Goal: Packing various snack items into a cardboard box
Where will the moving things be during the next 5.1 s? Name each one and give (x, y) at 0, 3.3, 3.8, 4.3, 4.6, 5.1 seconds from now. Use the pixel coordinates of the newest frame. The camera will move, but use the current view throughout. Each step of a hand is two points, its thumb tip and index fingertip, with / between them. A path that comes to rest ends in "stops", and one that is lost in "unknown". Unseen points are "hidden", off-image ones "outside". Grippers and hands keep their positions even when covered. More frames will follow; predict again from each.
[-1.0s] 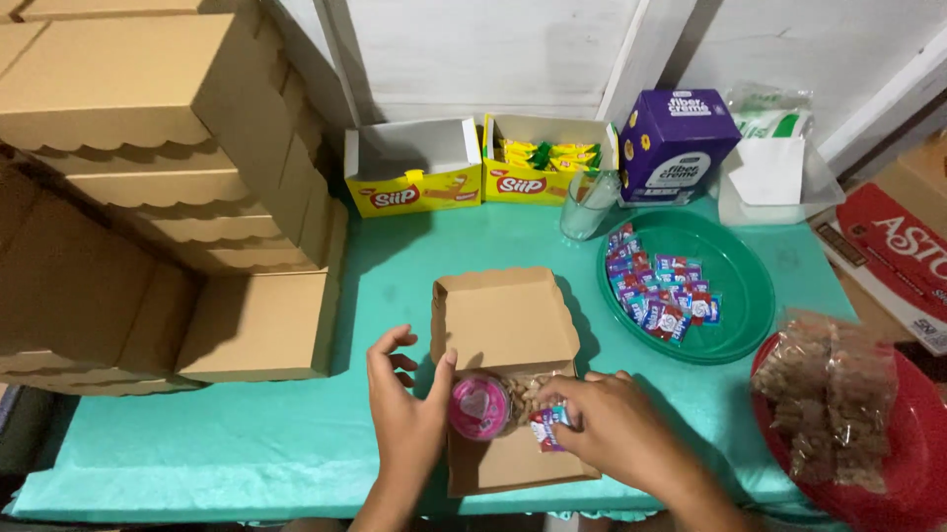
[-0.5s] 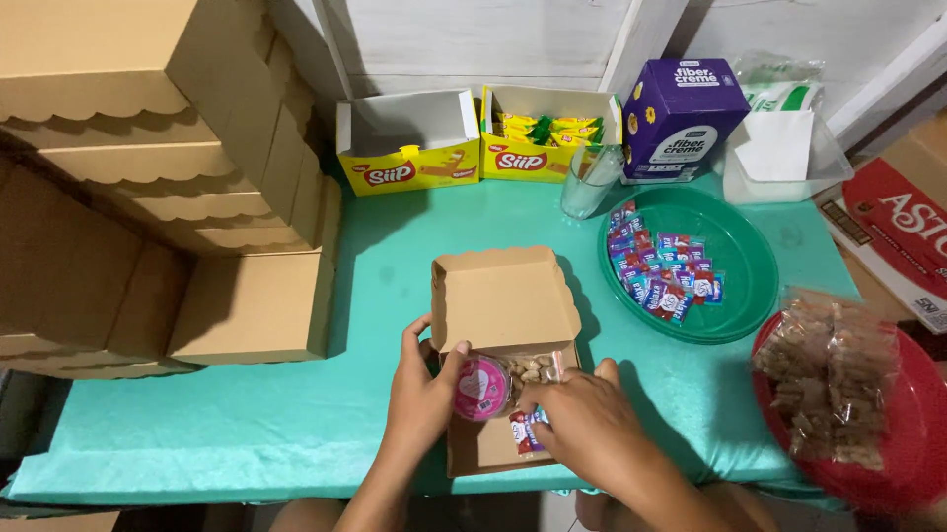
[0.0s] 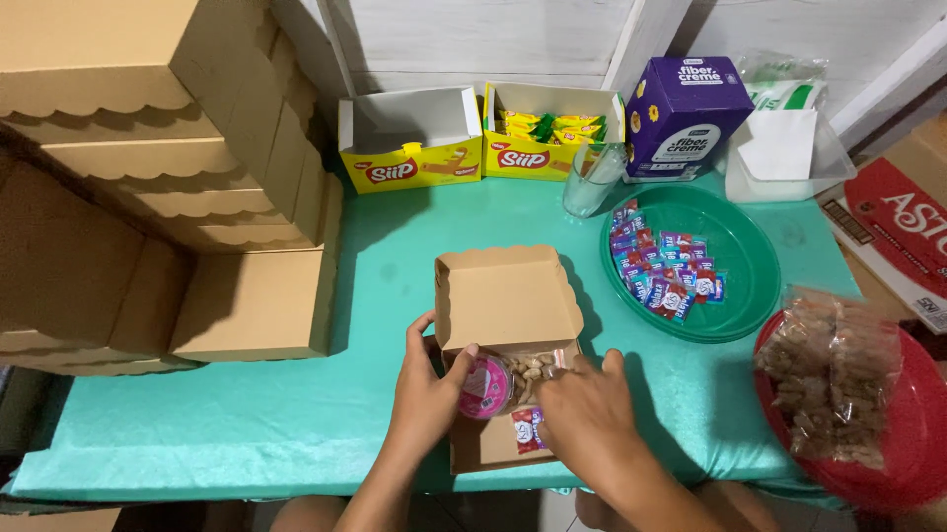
yellow and green Siip snack packet: hidden (556, 289) (510, 348) (490, 386) (498, 360) (506, 362)
left hand: (470, 347)/(441, 312) (421, 338)/(427, 332) (467, 372)/(454, 369) (469, 364)/(468, 370) (480, 374)/(473, 355) (455, 359)/(445, 328)
right hand: (549, 420)/(551, 414) (579, 273)/(577, 253) (531, 340)/(534, 326) (485, 397)/(481, 352) (490, 378)/(515, 358) (523, 350)/(526, 311)

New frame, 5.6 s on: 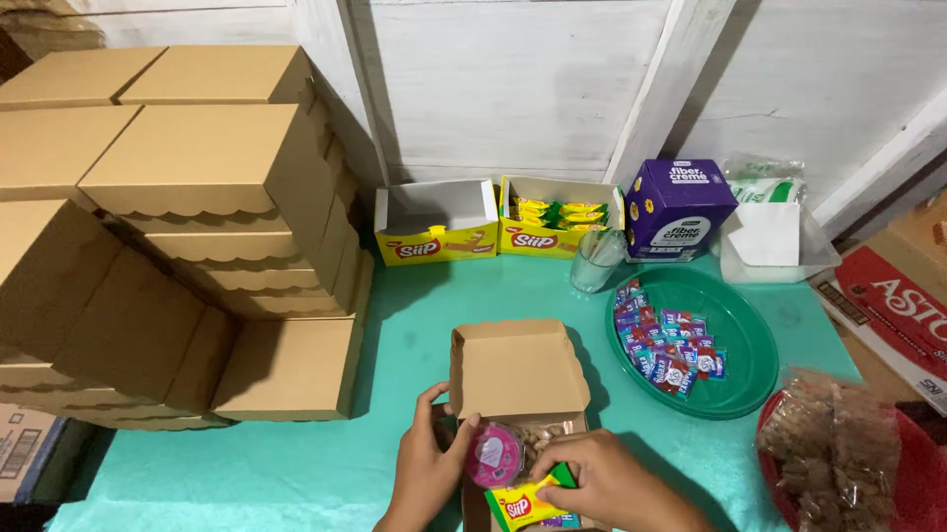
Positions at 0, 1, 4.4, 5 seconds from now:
yellow and green Siip snack packet: (530, 499) (507, 506) hidden hidden
white paper napkin: (765, 233) (765, 233) (665, 375) (551, 461)
right hand: (539, 492)/(530, 484) (508, 509)/(531, 496) (713, 314)/(690, 306) (639, 411)/(612, 379)

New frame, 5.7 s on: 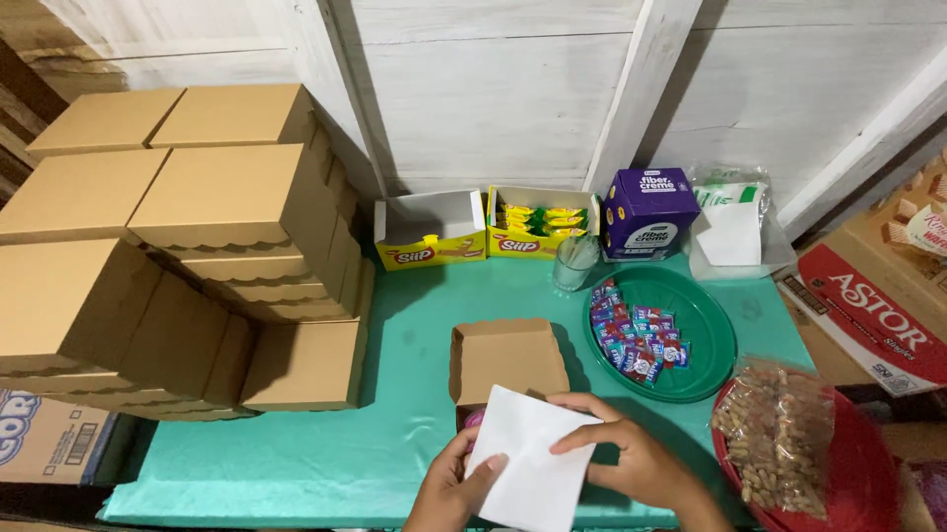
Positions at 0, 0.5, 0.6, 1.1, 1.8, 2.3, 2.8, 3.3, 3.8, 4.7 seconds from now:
white paper napkin: (530, 460) (521, 442) (521, 441) (516, 415) (510, 426) (518, 435) (513, 460) (512, 454) (501, 468) (494, 461)
left hand: (500, 455)/(501, 432) (509, 474)/(500, 422) (509, 476)/(500, 418) (498, 459)/(499, 465) (483, 458)/(465, 424) (495, 433)/(492, 456) (492, 443)/(500, 452) (487, 444)/(502, 447) (500, 456)/(508, 441) (488, 452)/(497, 442)
right hand: (572, 467)/(557, 464) (571, 436)/(573, 448) (567, 435)/(577, 450) (570, 425)/(572, 429) (568, 435)/(577, 430) (561, 442)/(571, 399) (553, 447)/(550, 423) (541, 461)/(548, 448) (540, 471)/(527, 455) (524, 479)/(528, 446)

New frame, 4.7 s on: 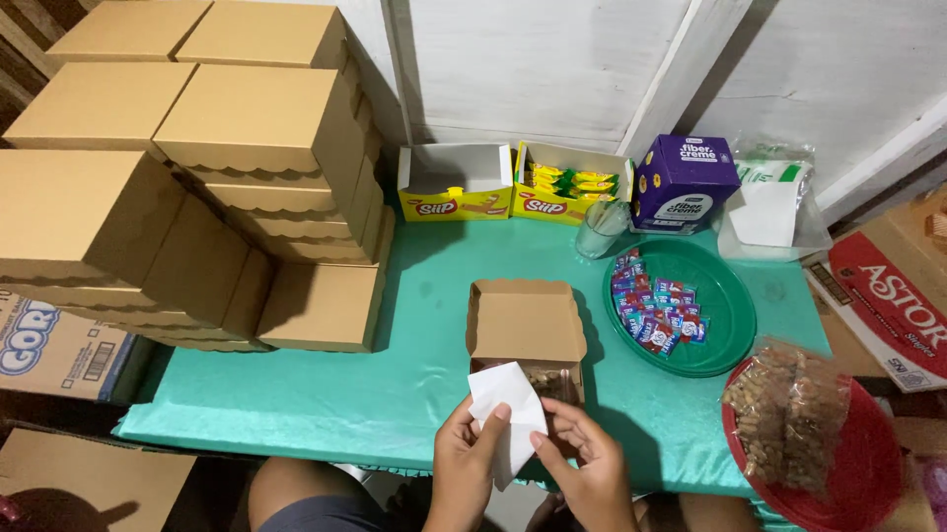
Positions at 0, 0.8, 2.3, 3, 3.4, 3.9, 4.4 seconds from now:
white paper napkin: (507, 417) (503, 428) (508, 418) (508, 433) (522, 414) (524, 422) (561, 384)
left hand: (504, 407)/(512, 399) (492, 407)/(505, 401) (511, 413)/(506, 397) (511, 407)/(506, 394) (526, 427)/(506, 398) (507, 419)/(509, 410) (458, 381)/(460, 365)
right hand: (536, 436)/(541, 406) (557, 442)/(545, 413) (544, 434)/(540, 447) (539, 446)/(536, 444) (551, 433)/(548, 426) (544, 426)/(543, 428) (571, 391)/(576, 381)

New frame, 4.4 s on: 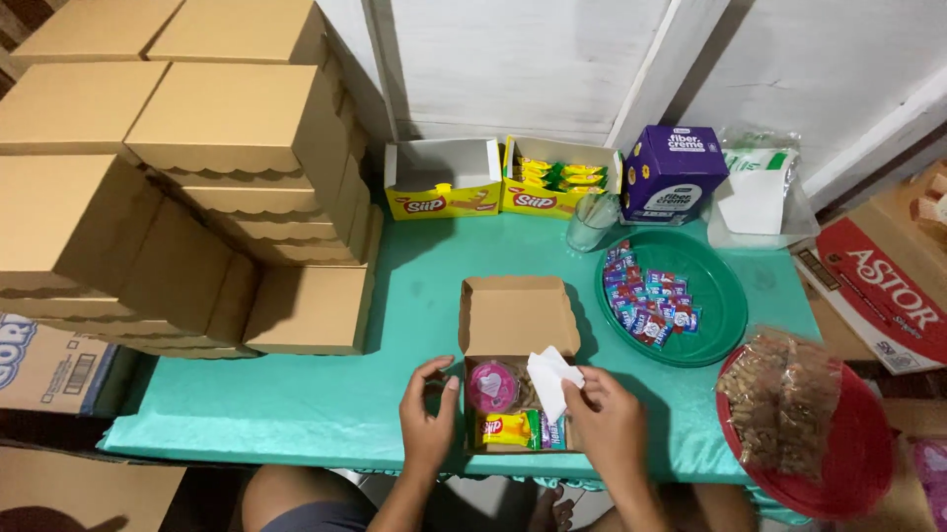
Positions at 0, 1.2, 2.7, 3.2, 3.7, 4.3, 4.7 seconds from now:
brown cardboard box with scalloped lid: (519, 365) (519, 365) (520, 363) (526, 386) (530, 407) stops
white paper napkin: (553, 380) (520, 383) (520, 382) (520, 382) hidden hidden hidden
left hand: (451, 380)/(452, 364) (464, 386)/(459, 364) (462, 299)/(462, 290) (459, 364)/(462, 331) (452, 436)/(475, 415) (472, 437)/(466, 420) (470, 437)/(470, 425)
right hand: (564, 386)/(569, 376) (528, 387)/(527, 375) (571, 308)/(573, 292) (584, 362)/(581, 334) (613, 407)/(600, 396) (586, 423)/(584, 404) (583, 426)/(579, 405)

